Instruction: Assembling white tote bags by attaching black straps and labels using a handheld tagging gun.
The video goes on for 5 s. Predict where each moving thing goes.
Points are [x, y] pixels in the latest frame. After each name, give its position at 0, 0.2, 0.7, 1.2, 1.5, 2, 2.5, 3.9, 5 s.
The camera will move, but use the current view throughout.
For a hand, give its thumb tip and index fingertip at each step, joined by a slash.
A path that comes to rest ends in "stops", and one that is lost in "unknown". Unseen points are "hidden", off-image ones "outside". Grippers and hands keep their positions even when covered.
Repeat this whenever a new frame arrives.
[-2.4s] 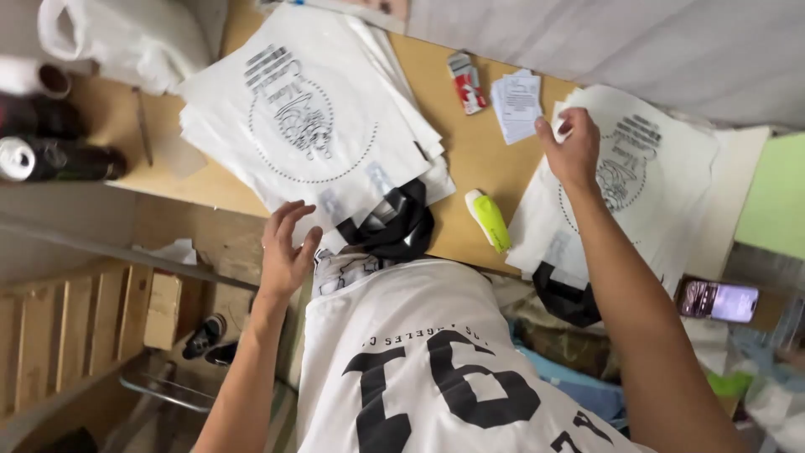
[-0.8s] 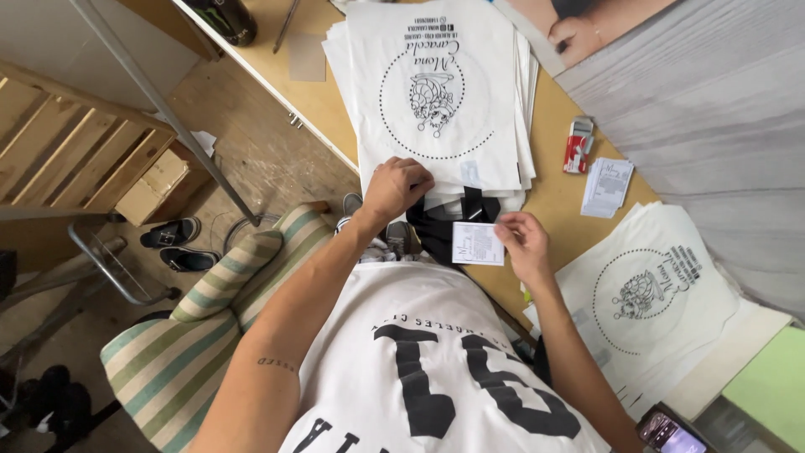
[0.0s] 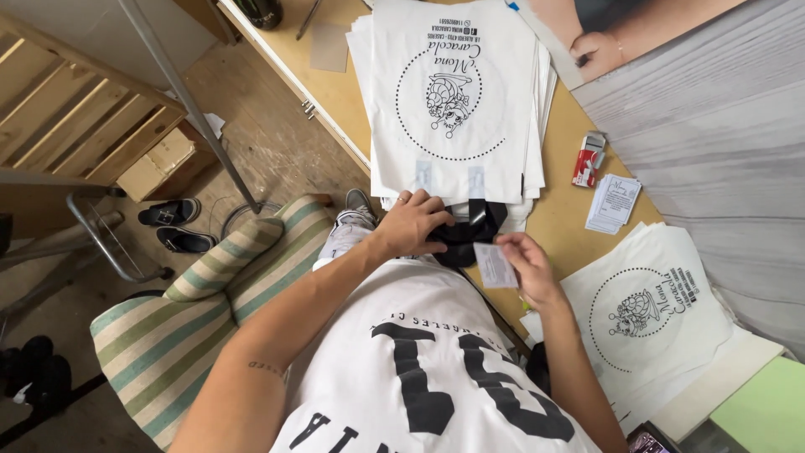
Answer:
small white printed label: [496, 266] [501, 315] [522, 287] [488, 274] [483, 252] [487, 260] [491, 266] [455, 184] [461, 164]
left hand: [443, 245]/[444, 224] [441, 232]/[442, 222] [454, 229]/[452, 209] [458, 220]/[454, 205] [459, 209]/[458, 201] [443, 149]/[443, 143] [434, 120]/[432, 116] [463, 220]/[467, 208] [451, 172]/[455, 174]
right hand: [504, 245]/[499, 238] [502, 283]/[501, 259] [525, 252]/[521, 249] [486, 235]/[479, 237] [473, 212]/[472, 225] [484, 225]/[484, 235] [489, 233]/[490, 242] [444, 160]/[452, 157] [476, 194]/[479, 177]

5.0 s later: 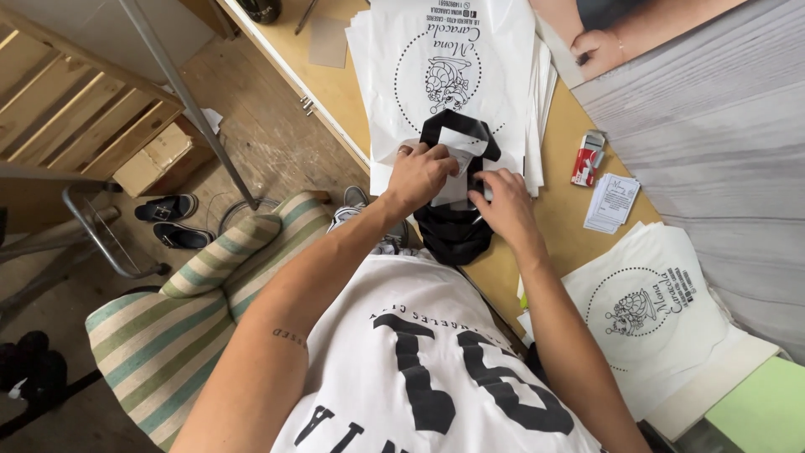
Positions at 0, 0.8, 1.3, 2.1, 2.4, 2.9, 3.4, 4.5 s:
neon yellow-green stapler: [541, 277] [541, 277] [541, 277] [541, 277] [541, 277] [541, 277] [542, 269] [488, 213]
small white printed label: [458, 161] [455, 160] [455, 166] [460, 168] [459, 169] [460, 169] [463, 174] [461, 178]
left hand: [447, 170]/[451, 171] [458, 182]/[457, 178] [447, 181]/[453, 180] [455, 185]/[462, 185] [455, 184]/[462, 183] [455, 185]/[461, 186] [456, 188]/[460, 188] [454, 200]/[454, 196]
right hand: [472, 192]/[476, 175] [490, 178]/[493, 168] [501, 174]/[499, 168] [505, 192]/[507, 179] [500, 191]/[501, 180] [501, 193]/[506, 178] [519, 270]/[549, 256] [474, 206]/[479, 211]

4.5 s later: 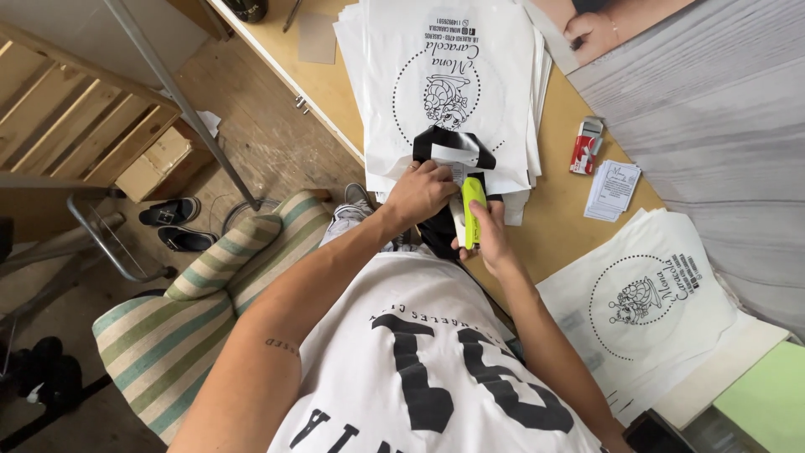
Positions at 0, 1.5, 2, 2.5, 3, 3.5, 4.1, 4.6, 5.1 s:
neon yellow-green stapler: [472, 211] [466, 205] [465, 205] [459, 207] [470, 211] [531, 200] [520, 153] stops
white printed tote bag with black handles: [445, 101] [452, 106] [450, 105] [450, 106] [448, 94] [441, 94] [417, 152] [488, 255] [640, 309]
left hand: [452, 195]/[452, 191] [449, 196]/[452, 191] [445, 206]/[463, 167] [435, 198]/[456, 178] [418, 183]/[410, 177] [369, 166]/[358, 174] [332, 213]/[371, 209] [419, 257]/[478, 262] [553, 311]/[552, 297]
right hand: [471, 200]/[477, 205] [466, 194]/[476, 203] [463, 193]/[476, 201] [456, 195]/[471, 202] [470, 203]/[474, 207] [513, 202]/[535, 201] [499, 191]/[515, 186] [517, 276]/[514, 283] [660, 351]/[653, 353]

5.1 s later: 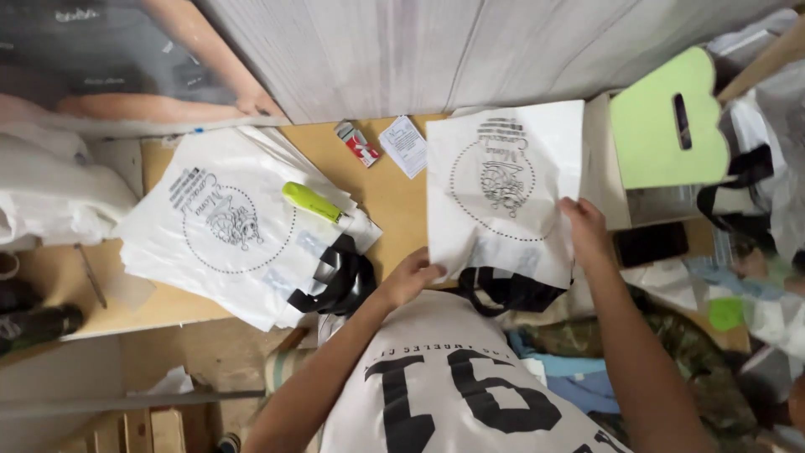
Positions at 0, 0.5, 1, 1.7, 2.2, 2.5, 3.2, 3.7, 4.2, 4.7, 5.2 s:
neon yellow-green stapler: [314, 203] [314, 203] [314, 203] [312, 201] [398, 236] [400, 242] stops
white printed tote bag with black handles: [503, 195] [519, 188] [500, 191] stops
small white printed label: hidden hidden hidden hidden hidden hidden [415, 140] [419, 146] [412, 179] [421, 144] [421, 140]
left hand: [442, 273]/[443, 257] [396, 286]/[392, 288] [291, 293]/[286, 289] [311, 316]/[304, 296] [340, 304]/[327, 279] [334, 298]/[329, 294] [316, 292]/[317, 288] [313, 280]/[316, 276] [310, 279]/[314, 275] [315, 283]/[318, 279] [314, 286]/[316, 282]
right hand: [559, 196]/[562, 199] [580, 193]/[588, 184] [472, 210]/[477, 198] [324, 218]/[330, 199] [401, 255]/[417, 238] [408, 262]/[420, 236] [422, 151]/[433, 142] [429, 154]/[436, 148] [426, 189]/[429, 179] [429, 156]/[433, 150] [431, 152]/[435, 144]

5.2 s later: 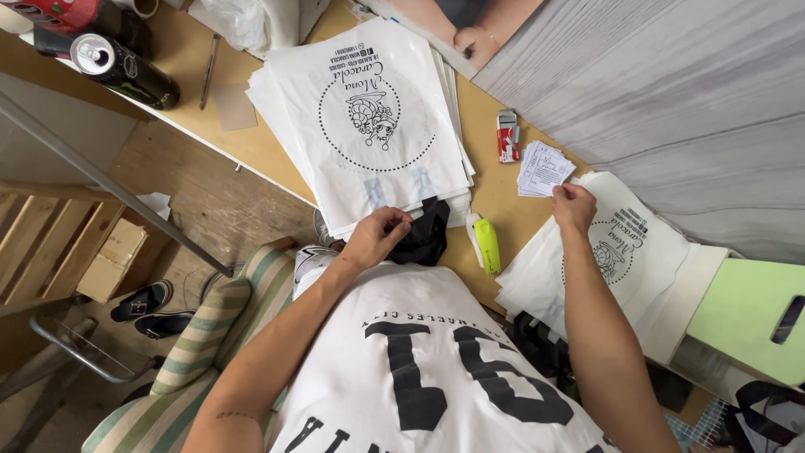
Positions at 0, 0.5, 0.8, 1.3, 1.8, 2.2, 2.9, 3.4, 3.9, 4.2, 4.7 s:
small white printed label: [551, 171] [550, 175] [557, 183] [476, 220] [427, 230] [425, 235] [420, 235] [425, 235] stops
left hand: [409, 227]/[408, 223] [412, 235]/[411, 228] [410, 238]/[409, 226] [425, 245]/[416, 227] [426, 241]/[416, 240] [422, 244]/[413, 247] [415, 244]/[403, 249] [420, 244]/[408, 245] [424, 240]/[412, 242] stops
right hand: [552, 186]/[559, 182] [561, 187]/[564, 181] [561, 197]/[565, 196] [486, 231]/[489, 227] [602, 334]/[606, 338] [670, 368]/[661, 400] [662, 365]/[680, 400] [673, 339]/[705, 370] unknown

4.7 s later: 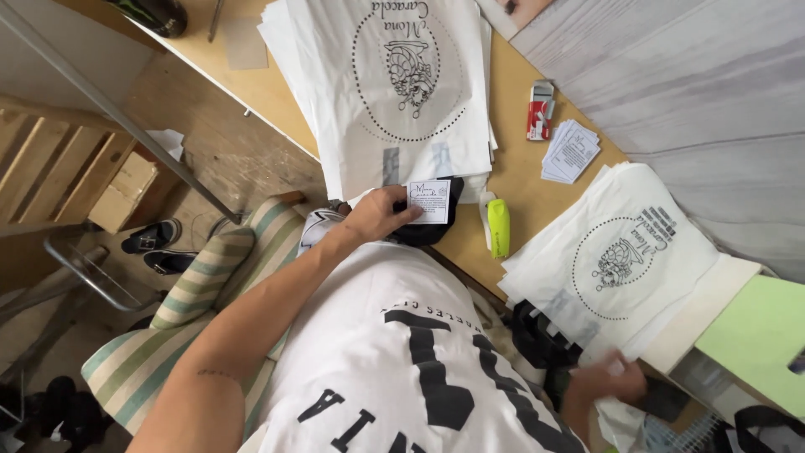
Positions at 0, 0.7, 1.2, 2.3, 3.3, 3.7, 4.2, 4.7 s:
white printed tote bag with black handles: [410, 78] [410, 78] [391, 85] [380, 76] [394, 88] [384, 83] [375, 83] [378, 76]
small white printed label: [429, 201] [476, 204] [438, 214] [403, 203] [432, 225] [438, 212] [438, 179] [440, 165]
left hand: [419, 210]/[415, 207] [417, 206]/[425, 186] [423, 204]/[425, 187] [399, 102]/[410, 94] [350, 41]/[358, 35] [394, 92]/[402, 88] [420, 103]/[428, 99] [434, 115]/[444, 106]
right hand: [618, 356]/[610, 365] [482, 201]/[483, 198] [446, 209]/[450, 214] [412, 200]/[412, 194] [439, 224]/[436, 211] [445, 206]/[446, 198] [443, 177]/[453, 149] [452, 163]/[459, 159]

